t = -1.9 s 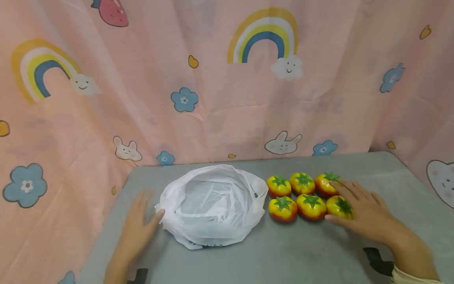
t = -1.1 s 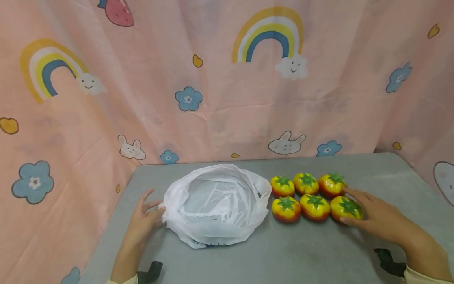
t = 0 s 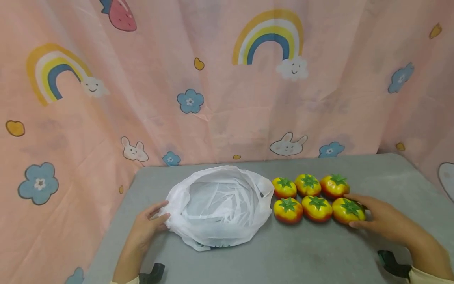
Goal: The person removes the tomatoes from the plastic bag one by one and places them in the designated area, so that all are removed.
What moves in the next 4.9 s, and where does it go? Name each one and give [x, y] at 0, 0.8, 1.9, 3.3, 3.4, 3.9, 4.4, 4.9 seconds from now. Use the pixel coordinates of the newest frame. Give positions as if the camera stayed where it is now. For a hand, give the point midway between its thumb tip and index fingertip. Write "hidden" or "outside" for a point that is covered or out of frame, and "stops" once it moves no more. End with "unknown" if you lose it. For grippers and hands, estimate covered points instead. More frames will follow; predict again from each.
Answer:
yellow-red tomato: [348, 211] [349, 200] [310, 190] [247, 185] [246, 185] [243, 186] [234, 185] [228, 187]
right hand: [350, 208] [352, 198] [313, 187] [253, 182] [251, 183] [248, 184] [239, 183] [233, 184]

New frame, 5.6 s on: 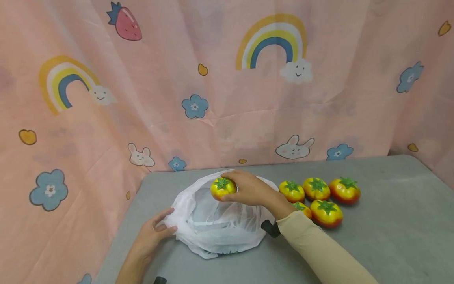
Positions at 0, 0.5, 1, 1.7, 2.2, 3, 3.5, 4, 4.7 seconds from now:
yellow-red tomato: [223, 189] [215, 188] [212, 190] [210, 196] [209, 198] stops
right hand: [228, 187] [219, 187] [219, 188] [216, 195] [214, 198] [234, 192] [252, 186] [265, 184] [301, 189]

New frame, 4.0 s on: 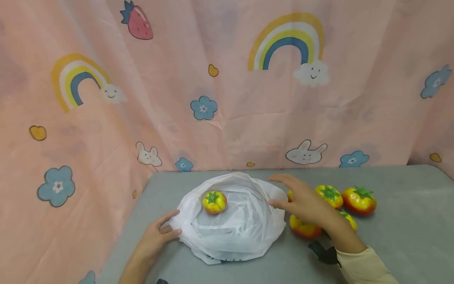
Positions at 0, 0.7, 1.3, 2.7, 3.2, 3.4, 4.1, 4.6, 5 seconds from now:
yellow-red tomato: [359, 200] [359, 200] [359, 200] [358, 204] [358, 203] [359, 202] [368, 191] [359, 191] [334, 193]
right hand: [274, 189] [312, 196] [354, 188] [366, 198] [368, 198] [369, 198] [379, 188] [370, 186] [344, 188]

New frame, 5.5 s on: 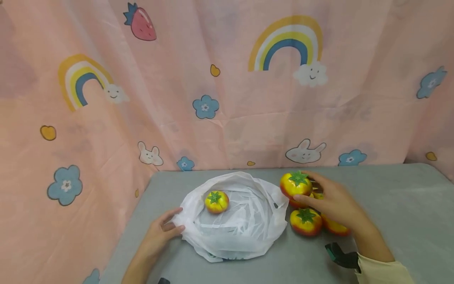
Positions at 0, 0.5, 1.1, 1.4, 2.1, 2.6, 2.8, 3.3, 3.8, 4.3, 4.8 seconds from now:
yellow-red tomato: [296, 185] [272, 187] [251, 190] [242, 189] [237, 184] [236, 192] [237, 194] [239, 198] stops
right hand: [303, 183] [279, 186] [258, 189] [249, 188] [244, 183] [243, 189] [244, 192] [246, 197] [245, 197] [245, 196] [249, 197]

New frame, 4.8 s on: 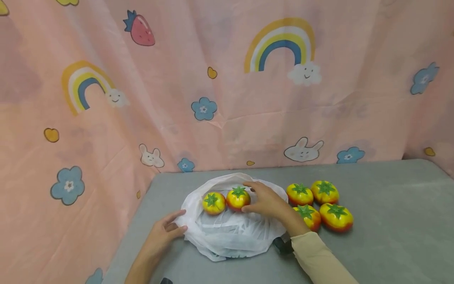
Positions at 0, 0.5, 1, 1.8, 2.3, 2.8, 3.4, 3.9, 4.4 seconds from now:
yellow-red tomato: [336, 217] [336, 217] [336, 217] [336, 217] [336, 217] [337, 219] [337, 221] [339, 218] [340, 206]
right hand: [249, 196] [269, 194] [304, 196] [335, 204] [340, 207] [340, 211] [340, 216] [342, 214] [344, 202]

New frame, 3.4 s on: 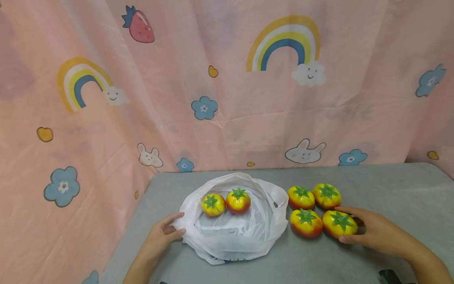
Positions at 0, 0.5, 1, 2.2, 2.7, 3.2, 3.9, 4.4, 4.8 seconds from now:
yellow-red tomato: [340, 225] [342, 222] [343, 210] [317, 200] [297, 199] [281, 199] [256, 205] [240, 209] [230, 215]
right hand: [342, 220] [344, 218] [347, 206] [320, 198] [299, 196] [285, 197] [259, 202] [244, 207] [235, 213]

